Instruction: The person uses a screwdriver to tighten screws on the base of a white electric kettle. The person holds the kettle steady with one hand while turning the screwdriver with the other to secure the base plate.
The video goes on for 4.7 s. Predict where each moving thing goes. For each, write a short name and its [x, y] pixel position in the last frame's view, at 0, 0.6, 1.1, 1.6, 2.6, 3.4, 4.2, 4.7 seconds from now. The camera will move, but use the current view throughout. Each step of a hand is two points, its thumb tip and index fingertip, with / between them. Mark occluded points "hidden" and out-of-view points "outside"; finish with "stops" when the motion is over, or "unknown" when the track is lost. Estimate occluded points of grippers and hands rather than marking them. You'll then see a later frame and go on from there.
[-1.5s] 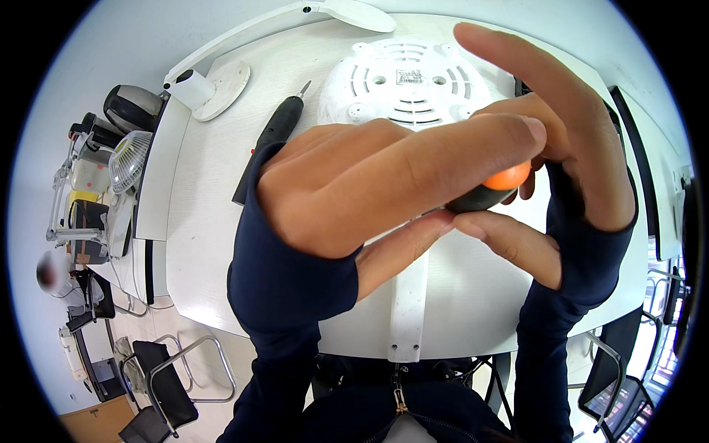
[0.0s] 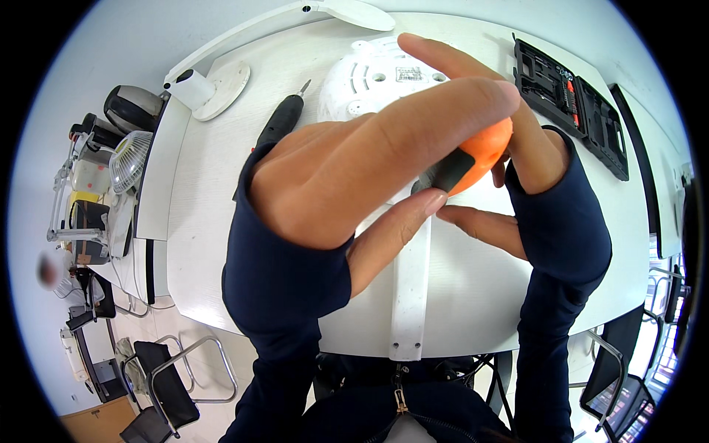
orange and black screwdriver: [459, 166] [454, 166] [457, 180] [442, 159] [456, 166] [454, 171] [453, 176] [461, 178]
left hand: [403, 192]/[448, 95] [419, 189]/[477, 102] [410, 206]/[460, 115] [405, 193]/[394, 70] [422, 209]/[456, 94] [418, 213]/[444, 112] [412, 186]/[447, 113] [399, 191]/[465, 112]
right hand: [432, 217]/[438, 110] [429, 204]/[404, 87] [485, 200]/[460, 80] [459, 196]/[448, 79] [449, 199]/[421, 67] [455, 201]/[425, 69] [453, 200]/[421, 62] [475, 203]/[437, 37]

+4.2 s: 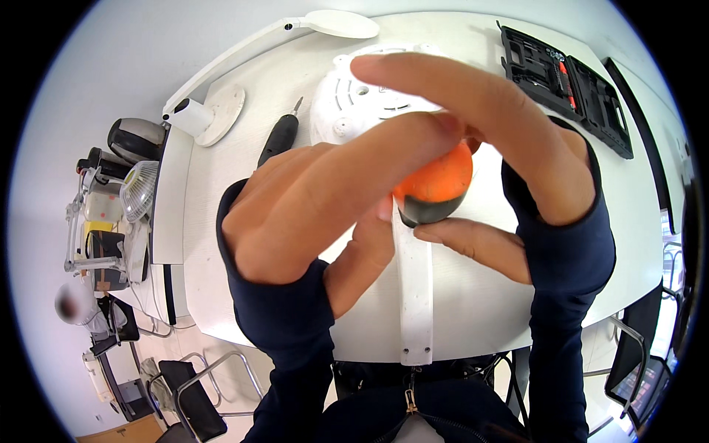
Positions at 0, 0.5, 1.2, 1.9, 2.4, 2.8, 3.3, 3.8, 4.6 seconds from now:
orange and black screwdriver: [430, 190] [436, 192] [443, 195] [443, 210] [447, 208] [441, 200] [448, 205] [457, 215] [451, 210]
left hand: [390, 204]/[412, 130] [381, 209]/[435, 124] [419, 225]/[432, 118] [372, 240]/[358, 132] [398, 254]/[415, 143] [389, 229]/[384, 119] [419, 268]/[459, 157] [388, 240]/[391, 133] [408, 258]/[442, 155]
right hand: [441, 209]/[381, 81] [455, 215]/[389, 53] [443, 215]/[384, 77] [432, 209]/[375, 75] [430, 212]/[371, 79] [434, 212]/[378, 76] [439, 216]/[384, 88] [453, 225]/[397, 105] [448, 221]/[393, 94]

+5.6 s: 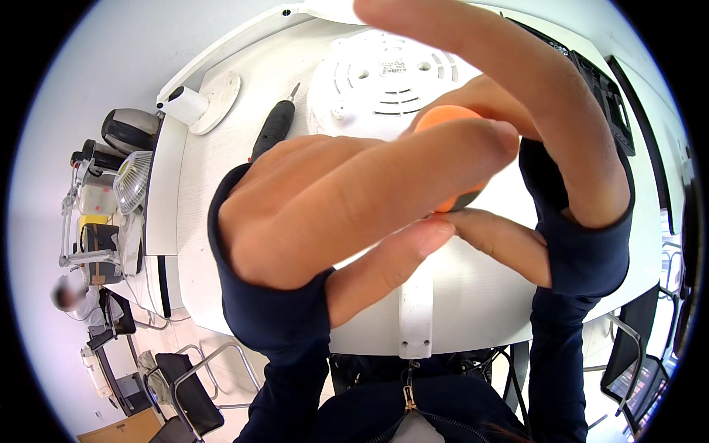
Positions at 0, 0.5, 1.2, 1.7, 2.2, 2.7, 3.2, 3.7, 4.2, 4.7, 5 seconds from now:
orange and black screwdriver: [454, 196] [444, 187] [462, 185] [469, 184] [492, 192] [489, 175] [497, 184] [467, 191] [451, 187] [459, 188] [461, 198]
left hand: [395, 238]/[416, 118] [381, 230]/[401, 124] [424, 232]/[424, 95] [418, 235]/[434, 106] [409, 243]/[421, 109] [422, 258]/[452, 117] [419, 228]/[401, 81] [409, 246]/[406, 107] [424, 249]/[428, 94] [420, 252]/[456, 127] [412, 248]/[417, 108]
right hand: [456, 204]/[398, 84] [448, 197]/[384, 62] [455, 199]/[390, 53] [466, 194]/[396, 46] [478, 200]/[392, 23] [449, 180]/[399, 35] [447, 191]/[428, 56] [452, 201]/[424, 55] [456, 211]/[436, 103] [455, 199]/[429, 76] [447, 202]/[415, 73]

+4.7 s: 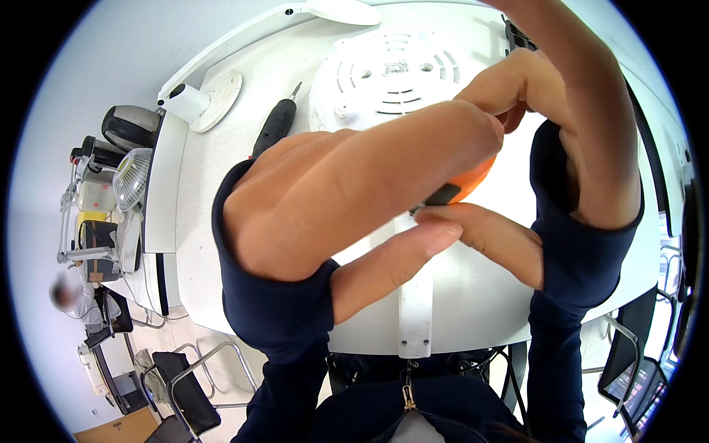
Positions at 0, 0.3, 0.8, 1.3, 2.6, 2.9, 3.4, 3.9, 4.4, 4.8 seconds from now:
orange and black screwdriver: [456, 186] [459, 196] [459, 198] [437, 209] [447, 214] [442, 214] [443, 219] [417, 197] [323, 155] [324, 159]
left hand: [418, 249]/[454, 127] [411, 245]/[417, 109] [384, 242]/[420, 129] [381, 260]/[426, 142] [378, 257]/[446, 150] [374, 250]/[424, 154] [393, 259]/[446, 150] [392, 238]/[422, 128] [338, 180]/[237, 64] [331, 177]/[271, 122]
right hand: [452, 197]/[429, 78] [444, 201]/[415, 76] [449, 214]/[399, 66] [429, 218]/[369, 72] [424, 236]/[361, 89] [427, 235]/[384, 83] [424, 242]/[367, 75] [428, 220]/[368, 75] [474, 113]/[423, 2] [444, 129]/[420, 40]

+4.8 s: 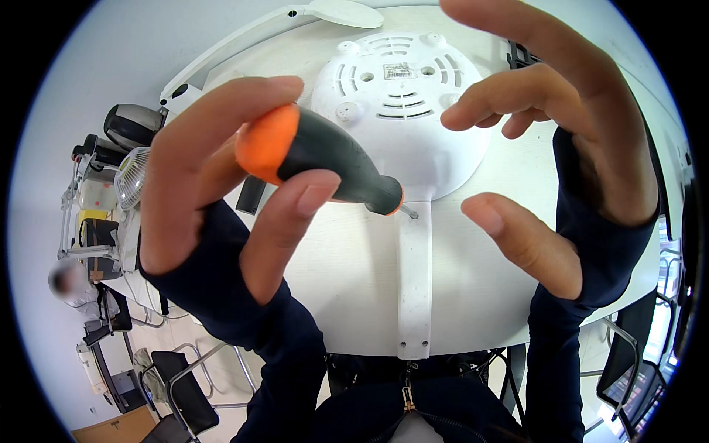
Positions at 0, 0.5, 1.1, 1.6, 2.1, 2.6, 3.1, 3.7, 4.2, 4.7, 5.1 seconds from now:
orange and black screwdriver: [327, 162] [340, 157] [357, 160] [408, 186] [436, 189] [579, 154] [623, 173] [628, 192] [602, 216] [503, 243] [488, 231]
white domed appliance with long arm: [402, 131] [402, 131] [402, 131] [402, 131] [402, 131] [402, 131] [408, 136] [408, 112] [405, 95] [417, 103] [424, 110]
left hand: [334, 179]/[275, 124] [360, 171]/[282, 66] [369, 197]/[331, 81] [387, 242]/[412, 123] [411, 246]/[442, 128] [387, 339]/[406, 261] [407, 355]/[426, 312] [405, 332]/[418, 290] [411, 304]/[421, 267] [413, 287]/[412, 249] [416, 285]/[408, 244]
right hand: [445, 133]/[422, 45] [473, 201]/[423, 21] [481, 210]/[421, 62] [424, 205]/[372, 86] [409, 210]/[377, 71] [545, 193]/[575, 78] [603, 207]/[632, 79] [611, 221]/[637, 72] [588, 234]/[628, 77] [502, 249]/[477, 166] [489, 241]/[446, 175]

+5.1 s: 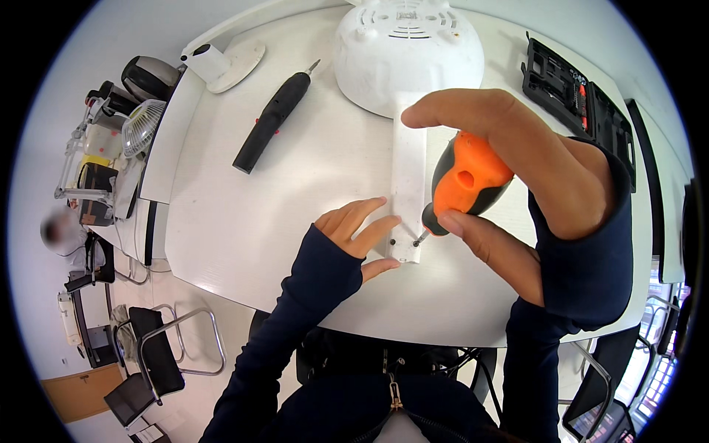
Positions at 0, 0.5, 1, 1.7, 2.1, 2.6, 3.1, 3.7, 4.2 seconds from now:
orange and black screwdriver: [461, 188] [450, 191] [453, 167] [458, 197] [473, 205] [467, 190] [485, 180] [480, 170] [465, 175]
left hand: [394, 265]/[391, 222] [397, 251]/[404, 210] [425, 216]/[435, 99] [479, 244]/[453, 117] [481, 242]/[475, 123] [459, 249]/[449, 181] [450, 248]/[465, 190] [441, 251]/[447, 192] [431, 272]/[444, 191]
right hand: [464, 206]/[419, 122] [459, 211]/[412, 139] [475, 209]/[399, 63] [497, 219]/[459, 152] [472, 241]/[450, 174] [449, 241]/[415, 199] [462, 244]/[414, 186] [451, 246]/[399, 177] [445, 248]/[392, 182]

